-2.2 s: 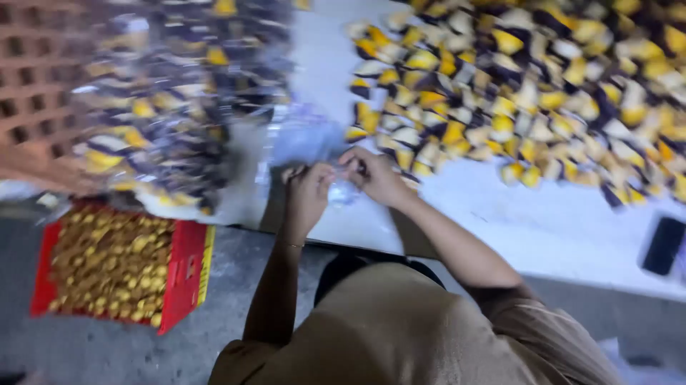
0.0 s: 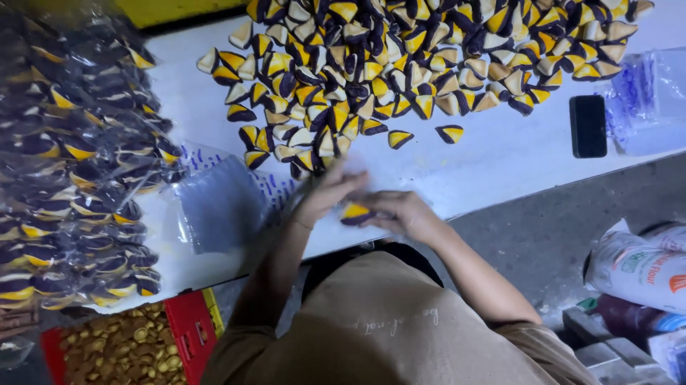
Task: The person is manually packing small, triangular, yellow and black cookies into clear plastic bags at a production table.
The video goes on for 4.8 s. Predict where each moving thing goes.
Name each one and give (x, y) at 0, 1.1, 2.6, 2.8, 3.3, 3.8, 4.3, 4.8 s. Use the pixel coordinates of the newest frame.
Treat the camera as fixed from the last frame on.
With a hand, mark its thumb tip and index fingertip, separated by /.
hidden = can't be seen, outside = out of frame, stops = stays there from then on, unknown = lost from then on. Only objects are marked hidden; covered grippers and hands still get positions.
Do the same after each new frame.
clear plastic bag: (364, 198) (354, 217) (319, 203) (325, 219) (345, 229) (342, 207) (300, 199) (191, 228)
stack of triangular cookies: (356, 213) (353, 237) (319, 228) (335, 246) (354, 253) (355, 224) (317, 217) (209, 237)
stack of triangular cookies: hidden (407, 136) (294, 200) (310, 217) (327, 227) (322, 199) (281, 192) (159, 231)
stack of triangular cookies: hidden hidden (366, 113) (378, 140) (400, 125) (400, 154) (305, 197) (187, 227)
left hand: (370, 173)/(355, 152) (338, 208)/(344, 205) (296, 202)/(299, 203) (322, 217)/(325, 212) (334, 226)/(340, 218) (336, 200)/(344, 199) (292, 184)/(296, 184) (161, 228)/(179, 216)
right hand: (361, 226)/(356, 203) (404, 127)/(419, 113) (368, 137)/(365, 129) (375, 146)/(377, 138) (397, 127)/(407, 118) (399, 147)/(404, 136) (304, 201)/(302, 187) (221, 220)/(228, 168)

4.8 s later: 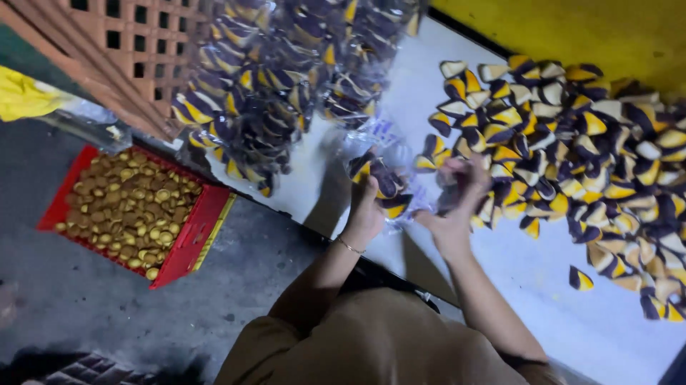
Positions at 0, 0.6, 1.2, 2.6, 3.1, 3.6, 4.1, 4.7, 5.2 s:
clear plastic bag: (388, 187) (268, 92) hidden hidden hidden hidden hidden hidden hidden
clear plastic bag: hidden hidden (433, 234) (478, 285) (486, 266) (456, 224) (444, 253) (481, 267) (468, 268)
stack of triangular cookies: hidden hidden hidden (500, 248) (472, 272) (436, 234) (435, 267) (473, 279) (454, 282)
stack of triangular cookies: hidden hidden hidden hidden hidden hidden (548, 236) (577, 223) (475, 257)
left hand: (373, 170)/(382, 170) (358, 203)/(356, 192) (432, 217)/(438, 216) (477, 278)/(472, 272) (498, 254)/(497, 229) (458, 212)/(452, 217) (447, 240)/(444, 244) (486, 251)/(480, 247) (470, 260)/(465, 243)
right hand: (417, 203)/(462, 172) (281, 80)/(287, 55) (446, 233)/(449, 230) (497, 260)/(503, 245) (474, 282)/(479, 269) (499, 232)/(498, 216) (538, 241)/(549, 232) (566, 232)/(584, 223) (498, 266)/(495, 257)

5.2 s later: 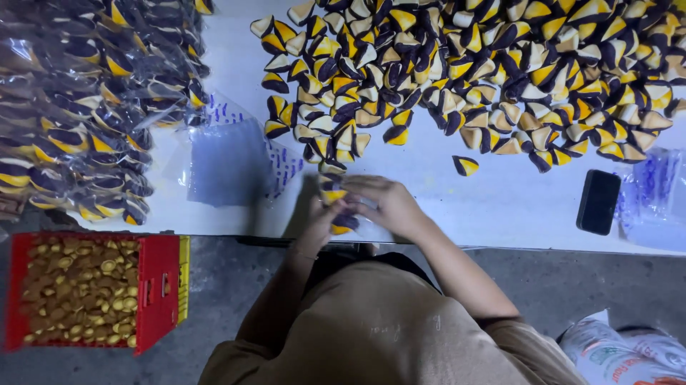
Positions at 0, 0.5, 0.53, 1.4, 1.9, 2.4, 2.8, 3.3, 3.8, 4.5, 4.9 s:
clear plastic bag: (341, 205) (292, 192) (293, 192) (332, 213) (321, 227) (318, 215) (303, 197) (258, 171) (104, 173) hidden hidden
clear plastic bag: hidden hidden hidden hidden hidden hidden hidden hidden hidden (246, 173) (320, 204)
stack of triangular cookies: (343, 224) (290, 212) (292, 213) (330, 233) (325, 242) (319, 234) (306, 216) (277, 192) (131, 181) hidden hidden
stack of triangular cookies: (333, 192) (279, 179) (281, 180) (315, 201) (306, 213) (303, 202) (288, 184) (241, 161) (77, 178) hidden hidden
stack of triangular cookies: hidden hidden hidden (410, 156) (400, 152) (386, 159) (391, 159) (255, 169) (98, 175) hidden hidden
left hand: (343, 197)/(342, 184) (282, 184)/(288, 175) (284, 186)/(291, 177) (314, 204)/(324, 189) (308, 217)/(315, 203) (303, 206)/(311, 193) (298, 186)/(301, 175) (256, 161)/(262, 156) (170, 207)/(182, 185) (245, 178)/(243, 176) (297, 194)/(298, 202)
right hand: (357, 191)/(351, 184) (375, 166)/(385, 158) (374, 165)/(384, 159) (408, 154)/(415, 151) (418, 153)/(418, 152) (393, 173)/(390, 162) (390, 161)/(397, 148) (269, 186)/(257, 167) (105, 155)/(115, 157) (246, 170)/(232, 160) (335, 176)/(337, 183)

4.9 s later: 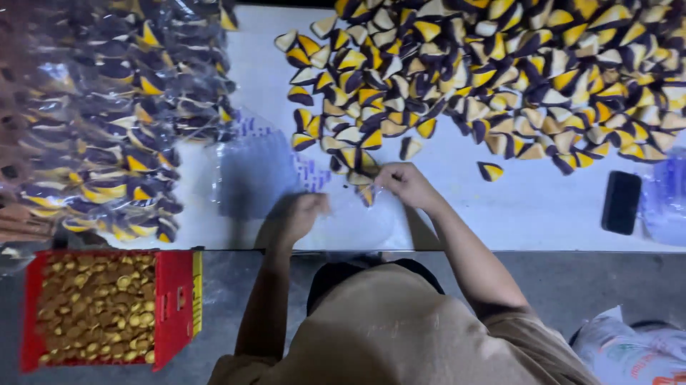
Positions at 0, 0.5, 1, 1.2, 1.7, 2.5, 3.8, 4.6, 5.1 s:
clear plastic bag: (354, 212) (381, 228) (387, 230) (376, 232) (363, 223) (310, 195) (321, 216) (318, 191) (327, 193)
stack of triangular cookies: hidden (436, 130) (407, 132) (394, 159) (353, 236) (307, 212) (331, 235) (318, 210) (328, 210)
yellow and black triangular cookie: hidden hidden hidden hidden hidden (401, 119) (430, 238) (422, 190) (419, 173)
tan and black triangular cookie: hidden hidden hidden hidden hidden (386, 125) (404, 225) (411, 175) (411, 171)
left hand: (332, 203)/(331, 211) (353, 225)/(371, 221) (364, 221)/(374, 208) (357, 208)/(368, 195) (373, 210)/(370, 204) (306, 186)/(302, 187) (324, 210)/(326, 210) (319, 185)/(315, 187) (330, 185)/(329, 185)
right hand: (369, 184)/(370, 190) (432, 142)/(431, 132) (404, 144)/(405, 130) (392, 173)/(397, 157) (361, 242)/(360, 232) (404, 128)/(412, 114) (437, 247)/(435, 242) (419, 197)/(421, 184) (414, 182)/(424, 166)

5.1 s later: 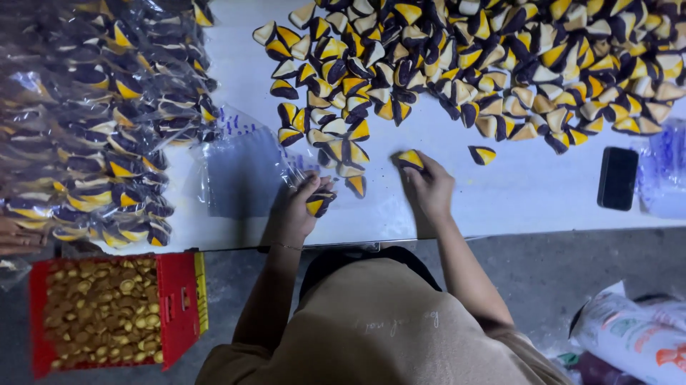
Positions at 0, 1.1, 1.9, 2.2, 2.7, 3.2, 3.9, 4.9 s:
clear plastic bag: (316, 186) (324, 238) (325, 227) (335, 231) (342, 226) (348, 214) (284, 206) (106, 222)
stack of triangular cookies: (318, 203) (334, 253) (334, 243) (343, 246) (350, 241) (353, 229) (303, 218) hidden
yellow and black triangular cookie: (409, 160) (308, 236) (310, 221) (317, 226) (326, 218) (329, 206) (261, 209) hidden
stack of triangular cookies: hidden hidden (430, 117) (390, 156) (388, 162) (409, 145) (290, 201) hidden
left hand: (318, 178)/(317, 178) (318, 234)/(323, 228) (322, 222)/(326, 217) (324, 222)/(334, 216) (331, 216)/(342, 210) (336, 203)/(345, 197) (272, 199)/(275, 193) (145, 212)/(123, 220)
right hand: (404, 170)/(414, 154) (393, 128)/(403, 117) (441, 125)/(432, 115) (402, 164)/(393, 155) (392, 167)/(393, 156) (406, 151)/(416, 136) (326, 208)/(313, 183) (202, 169)/(196, 156)

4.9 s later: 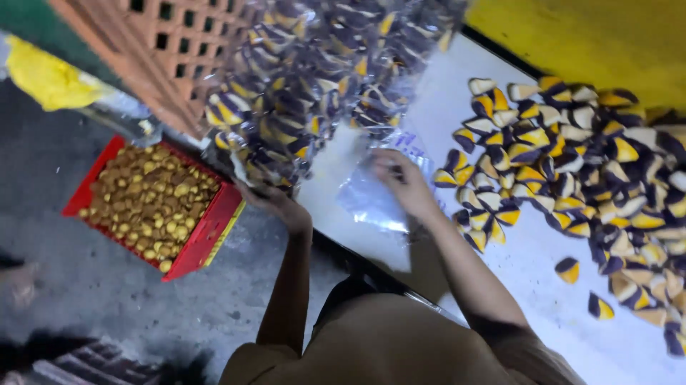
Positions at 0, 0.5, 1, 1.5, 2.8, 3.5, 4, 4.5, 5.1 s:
clear plastic bag: (375, 192) (399, 208) (448, 288) (446, 290) (460, 253) (408, 245) (400, 276) (417, 269) (440, 255)
stack of triangular cookies: hidden hidden hidden (502, 250) (451, 265) (394, 265) (389, 295) (409, 286) (430, 271)
yellow and black triangular cookie: hidden hidden hidden hidden hidden (473, 246) (473, 246) (473, 245) (486, 263)
cream and black triangular cookie: hidden hidden hidden hidden hidden (480, 223) (513, 257) (524, 251) (486, 267)
left hand: (304, 173)/(277, 166) (399, 221)/(397, 217) (428, 241)/(422, 245) (424, 275)/(437, 274) (480, 242)/(478, 231) (405, 242)/(402, 242) (398, 271)/(395, 269) (416, 263)/(417, 265) (449, 252)/(444, 246)
right hand: (377, 171)/(377, 156) (419, 216)/(415, 198) (459, 243)/(459, 258) (501, 257)/(500, 241) (451, 277)/(454, 265) (482, 233)/(475, 221) (516, 256)/(515, 248) (468, 248)/(489, 232) (481, 275)/(493, 263)

